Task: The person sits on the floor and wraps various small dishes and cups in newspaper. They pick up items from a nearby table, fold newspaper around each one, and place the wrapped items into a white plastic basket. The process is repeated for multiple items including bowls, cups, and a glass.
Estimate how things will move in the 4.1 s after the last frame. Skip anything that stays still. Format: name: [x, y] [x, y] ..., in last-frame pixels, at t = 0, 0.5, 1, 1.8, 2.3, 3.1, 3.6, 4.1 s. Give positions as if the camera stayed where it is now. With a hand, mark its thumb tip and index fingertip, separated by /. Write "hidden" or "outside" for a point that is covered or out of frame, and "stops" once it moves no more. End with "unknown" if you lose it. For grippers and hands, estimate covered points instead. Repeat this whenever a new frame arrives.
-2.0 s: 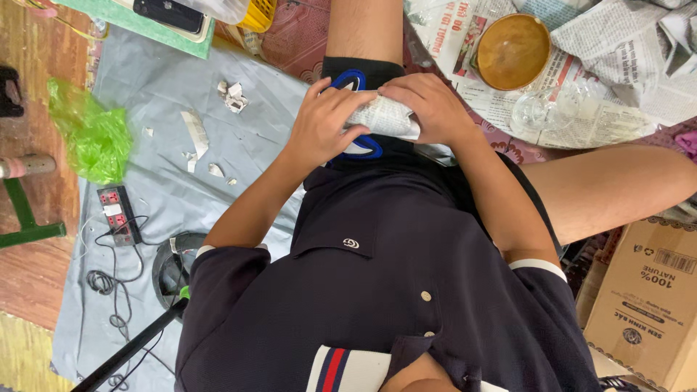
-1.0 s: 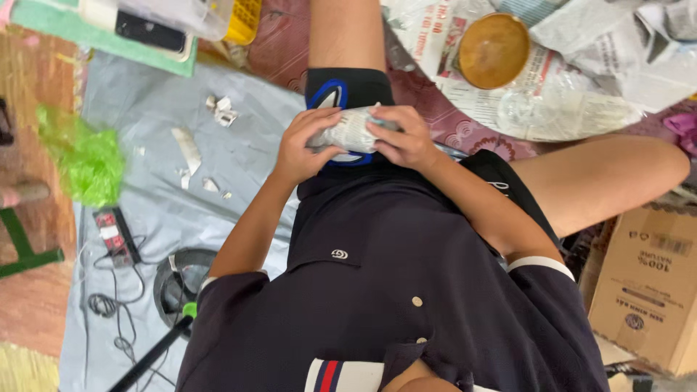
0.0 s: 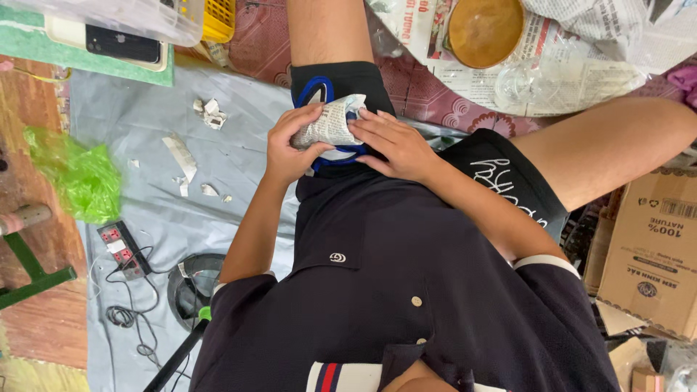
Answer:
newspaper-wrapped cup: [330, 123] [341, 114] [438, 104] [539, 29] [559, 23] outside outside outside
left hand: [335, 147]/[320, 110] [353, 135]/[318, 90] [430, 108]/[442, 50] [572, 10]/outside [584, 15]/outside outside outside outside
right hand: [361, 163]/[351, 127] [351, 121]/[359, 87] [444, 137]/[481, 101] [529, 80]/[567, 52] [533, 58]/[592, 41] [563, 41]/[582, 5] [548, 43]/[567, 4] [526, 43]/[542, 10]

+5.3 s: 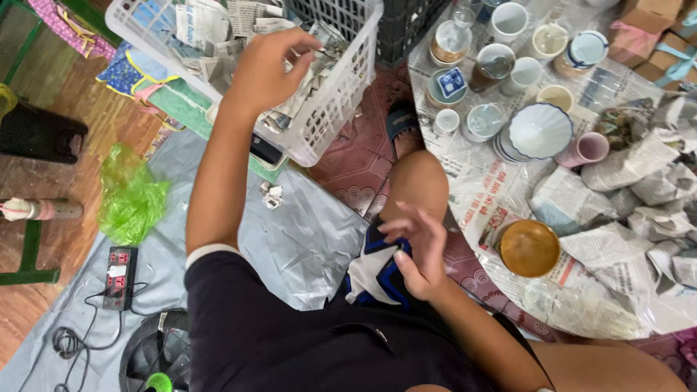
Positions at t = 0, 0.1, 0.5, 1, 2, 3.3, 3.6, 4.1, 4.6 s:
torn newspaper sheet: hidden hidden hidden hidden [379, 50] [409, 259] [407, 248] [406, 264] [411, 264]
left hand: [306, 61]/[314, 49] [306, 73]/[310, 60] [314, 50]/[312, 34] [326, 39]/[316, 26] [388, 145]/[390, 133] [398, 276]/[426, 259] [409, 316]/[442, 307] [425, 267]/[438, 246] [424, 268]/[435, 235]
right hand: [397, 253]/[422, 214] [394, 252]/[419, 213] [384, 235]/[401, 196] [393, 216]/[409, 182] [427, 239]/[454, 211] [420, 278]/[415, 270] [445, 260]/[436, 252] [434, 266]/[430, 260] [449, 265]/[442, 273]

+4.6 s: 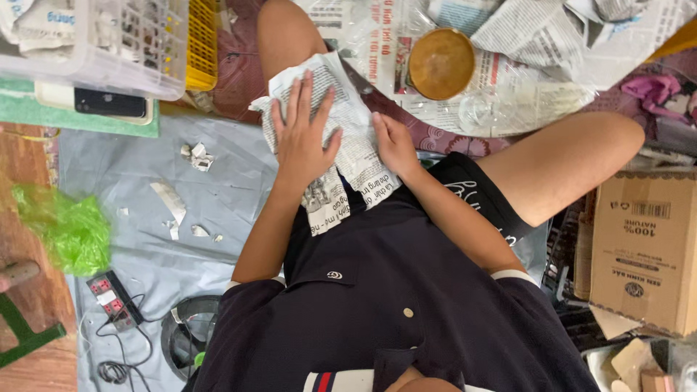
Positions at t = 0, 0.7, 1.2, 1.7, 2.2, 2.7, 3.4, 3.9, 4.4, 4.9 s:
torn newspaper sheet: [332, 136] [340, 136] [343, 133] [336, 138] [347, 140] [337, 139] [346, 170] [333, 153] [316, 154] [315, 151]
clear drinking glass: [476, 112] [476, 112] [484, 103] [513, 109] [532, 115] [475, 95] [306, 113] [325, 93] [326, 93] [319, 103]
left hand: [341, 131]/[331, 88] [344, 129]/[336, 90] [346, 127]/[341, 92] [342, 132]/[338, 96] [349, 130]/[346, 97] [346, 135]/[342, 99] [353, 147]/[348, 135] [338, 153]/[329, 150] [307, 113]/[281, 74] [320, 133]/[294, 88]
right hand: [374, 118]/[374, 131] [405, 121]/[412, 96] [466, 114]/[515, 70] [491, 116]/[539, 86] [510, 124]/[562, 92] [466, 119]/[512, 75] [314, 143]/[308, 89] [329, 122]/[327, 69] [333, 121]/[319, 73] [336, 114]/[322, 84]

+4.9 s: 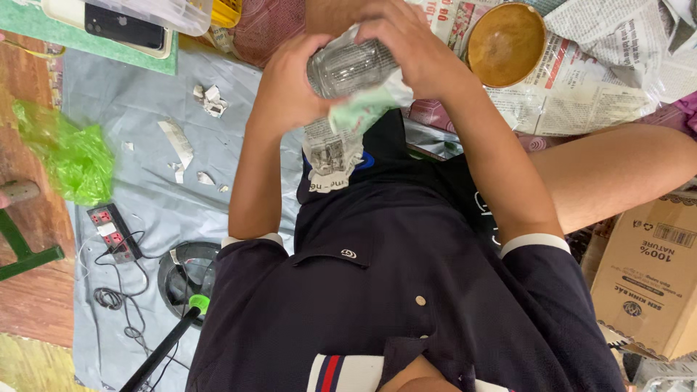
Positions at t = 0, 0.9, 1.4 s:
torn newspaper sheet: [343, 118] [345, 103] [336, 107]
clear drinking glass: [351, 65] [347, 58] [341, 83]
left hand: [352, 98]/[332, 42] [338, 71]/[330, 22] [327, 96]/[330, 51]
right hand: [372, 79]/[365, 41] [376, 76]/[368, 44] [368, 97]/[365, 76]

